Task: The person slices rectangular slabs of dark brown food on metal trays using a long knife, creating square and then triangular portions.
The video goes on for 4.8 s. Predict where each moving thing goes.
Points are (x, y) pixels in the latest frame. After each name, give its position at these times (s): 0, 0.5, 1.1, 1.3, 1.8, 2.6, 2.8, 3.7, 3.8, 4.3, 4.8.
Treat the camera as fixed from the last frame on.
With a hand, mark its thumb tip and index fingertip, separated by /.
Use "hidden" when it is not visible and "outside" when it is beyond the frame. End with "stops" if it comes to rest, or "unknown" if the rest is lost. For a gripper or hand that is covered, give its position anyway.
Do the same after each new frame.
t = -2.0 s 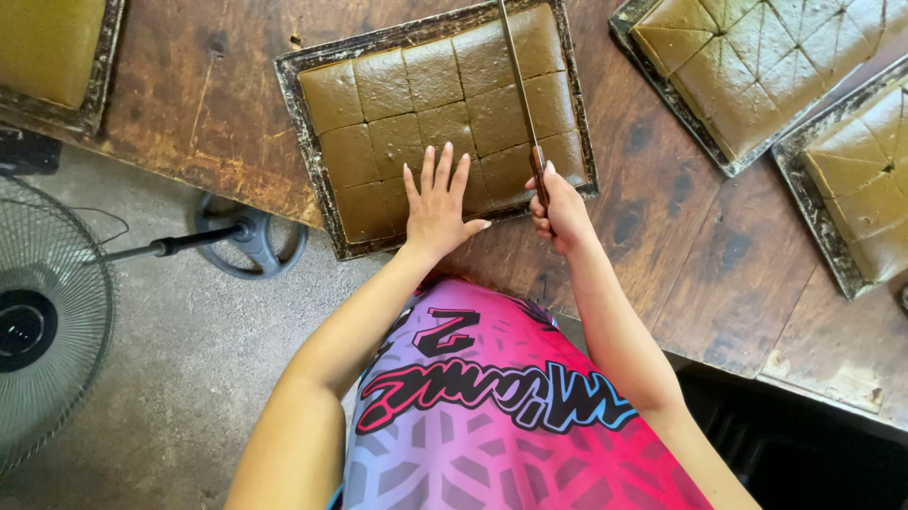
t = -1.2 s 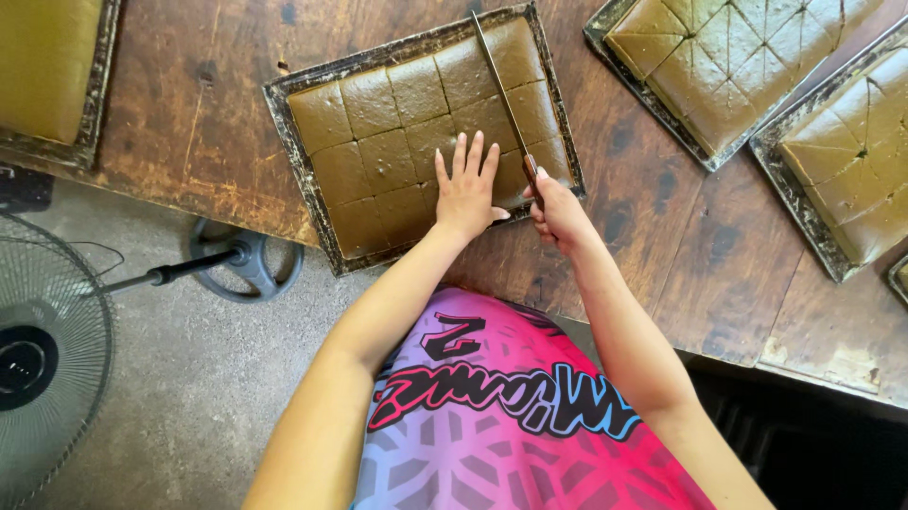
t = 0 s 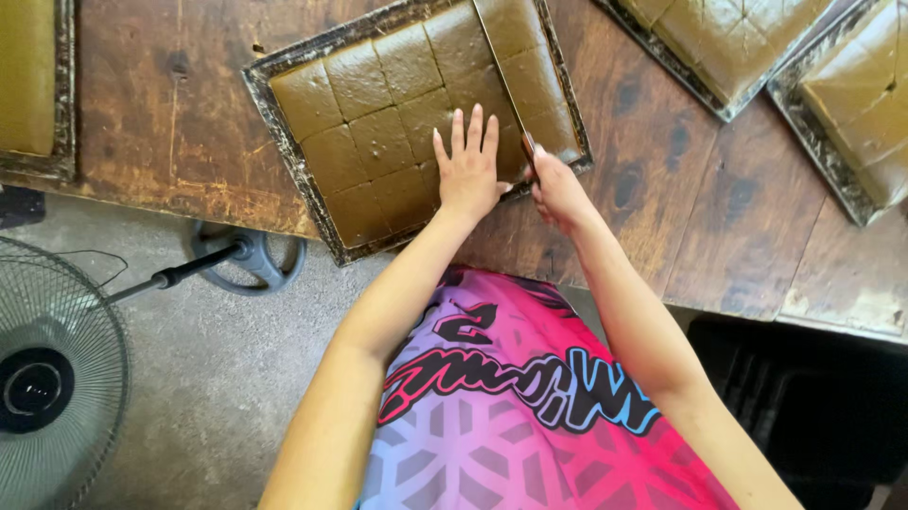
long serrated knife with wooden handle: (508, 96) (519, 120) (545, 202) (584, 286) (671, 74) (595, 71) (538, 142) (484, 275) (485, 273) stops
metal tray with scored brown slab: (417, 119) (417, 119) (417, 119) (417, 119) (417, 119) (400, 107) (386, 123) (364, 136) stops
left hand: (508, 191)/(494, 117) (506, 187)/(493, 114) (508, 185)/(493, 114) (510, 186)/(498, 111) (467, 229)/(472, 199) (384, 228)/(390, 227) (339, 223)/(346, 222) (467, 308)/(466, 299) (457, 311)/(463, 294) (458, 238)/(461, 240) (453, 218)/(462, 240)
right hand: (543, 149)/(532, 177) (552, 189)/(541, 211) (559, 265)/(559, 246) (623, 345)/(604, 363) (636, 164)/(641, 164) (575, 170)/(586, 160) (527, 242)/(537, 231) (528, 329)/(504, 344) (530, 330)/(507, 345) (527, 327)/(509, 341) (534, 324)/(521, 339)

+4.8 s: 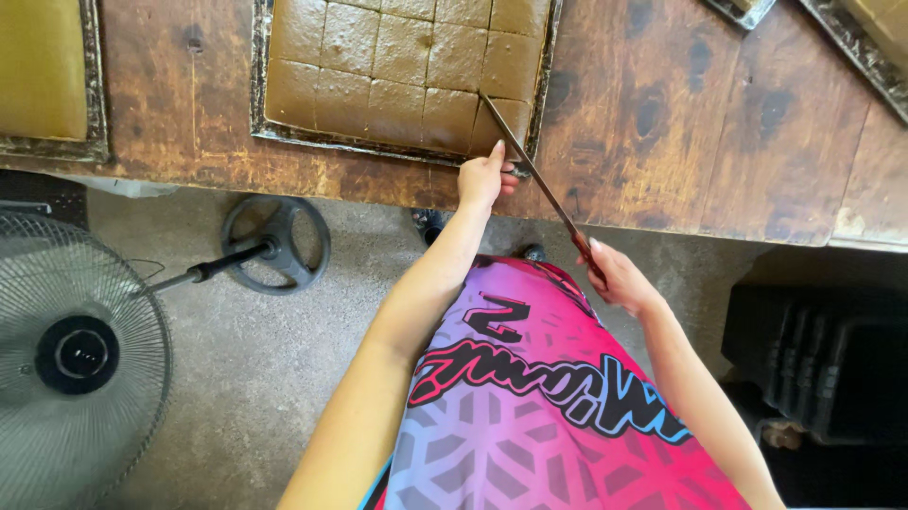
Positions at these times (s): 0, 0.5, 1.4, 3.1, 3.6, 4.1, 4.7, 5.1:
long serrated knife with wooden handle: (543, 188) (552, 192) (536, 180) (680, 420) (678, 372) (686, 321) (622, 335) (542, 260)
metal tray with scored brown slab: (406, 57) (407, 57) (407, 54) hidden (400, 62) (409, 101) (458, 129) (458, 129)
right hand: (595, 240)/(580, 261) (600, 240)/(588, 264) (590, 240)/(579, 264) (633, 464)/(643, 478) (635, 412)/(640, 418) (649, 364)/(654, 364) (598, 341)/(595, 350) (569, 330)/(542, 343)

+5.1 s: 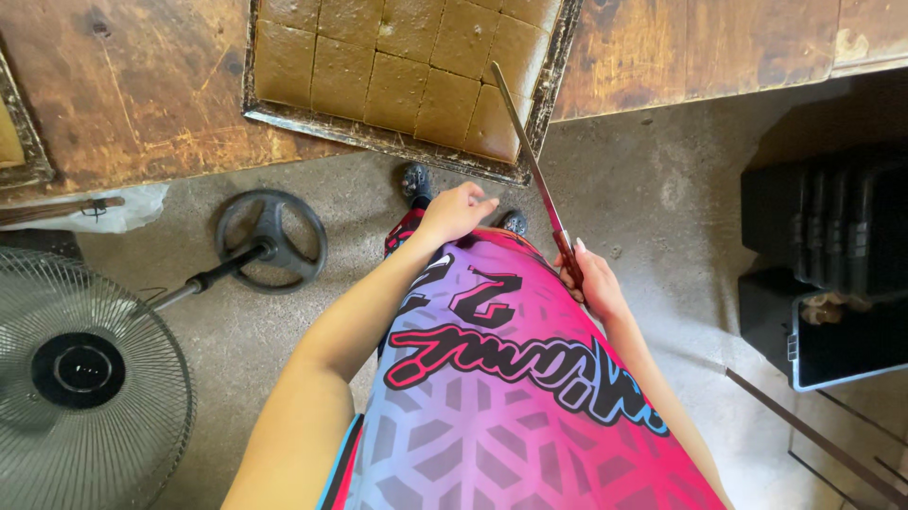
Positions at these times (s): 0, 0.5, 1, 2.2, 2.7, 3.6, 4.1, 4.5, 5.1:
long serrated knife with wooden handle: (539, 177) (530, 178) (527, 175) (530, 191) (532, 195) (652, 230) (599, 171) (424, 124) (386, 143)
metal tray with scored brown slab: (411, 50) (411, 50) (409, 47) (407, 43) (402, 54) (387, 57) (362, 90) (369, 69) (349, 60)
left hand: (495, 204)/(479, 196) (497, 197)/(480, 187) (505, 152)/(508, 169) (494, 144)/(502, 163) (493, 140)/(499, 161) (458, 188)/(461, 199) (295, 193)/(297, 196) (308, 203)/(295, 186) (347, 213)/(330, 200)
right hand: (584, 242)/(559, 263) (578, 238)/(558, 262) (572, 242)/(558, 263) (574, 248)/(565, 275) (578, 275)/(570, 280) (670, 299)/(645, 313) (640, 240)/(612, 263) (499, 189)/(492, 203) (457, 155)/(468, 188)

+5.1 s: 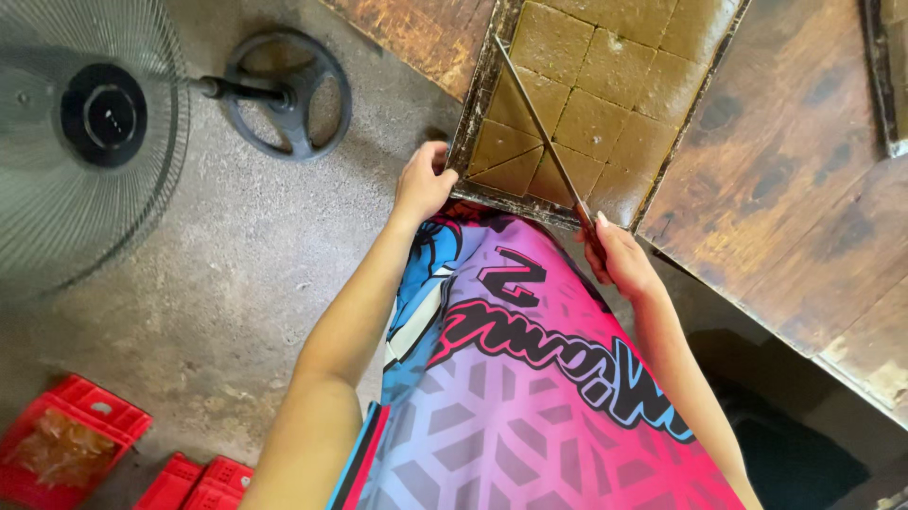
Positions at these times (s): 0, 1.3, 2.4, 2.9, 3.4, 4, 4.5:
long serrated knife with wooden handle: (550, 153) (550, 137) (544, 136) (564, 170) (559, 161) (589, 217) (591, 229)
metal tray with scored brown slab: (603, 74) (592, 89) stops
left hand: (450, 170)/(441, 144) (520, 107)/(497, 64) (519, 108)/(497, 64) (521, 104)/(499, 61) (521, 102)/(499, 58) (564, 199)/(590, 175) (559, 195)/(585, 175)
right hand: (603, 216)/(579, 243) (603, 197)/(591, 227) (592, 200)/(582, 227) (608, 222)/(596, 245) (603, 222)/(592, 246) (614, 243)/(603, 263) (613, 261)/(601, 272)

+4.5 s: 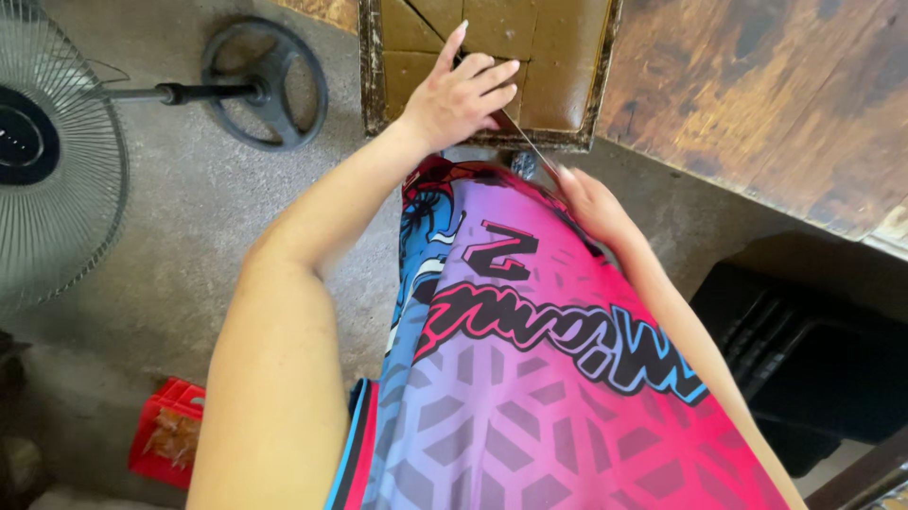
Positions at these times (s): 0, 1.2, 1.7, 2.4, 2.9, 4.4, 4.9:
long serrated knife with wooden handle: (536, 149) outside outside outside outside (535, 55) (530, 47)
metal tray with scored brown slab: (494, 20) outside outside outside stops
left hand: (487, 119)/(503, 89) outside outside outside outside unknown
right hand: (565, 177)/(560, 194) (578, 43)/(561, 80) (557, 39)/(549, 78) (559, 48)/(551, 84) (555, 48)/(555, 85) (610, 125)/(603, 156) (605, 123)/(599, 155)

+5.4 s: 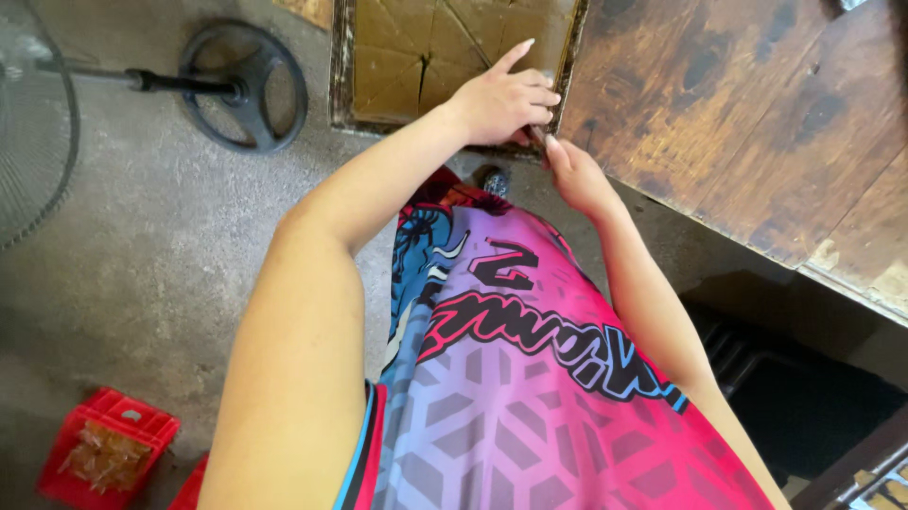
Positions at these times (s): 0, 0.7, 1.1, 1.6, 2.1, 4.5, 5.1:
long serrated knife with wooden handle: (528, 125) (596, 238) (575, 72) outside outside (564, 27) (550, 14)
left hand: (519, 141)/(545, 120) (525, 132)/(548, 91) (476, 8)/outside outside outside outside (573, 86)/(587, 31)
right hand: (559, 150)/(557, 172) (652, 297)/(629, 316) (634, 145)/(603, 171) outside outside (628, 84)/(618, 118) (627, 110)/(618, 142)

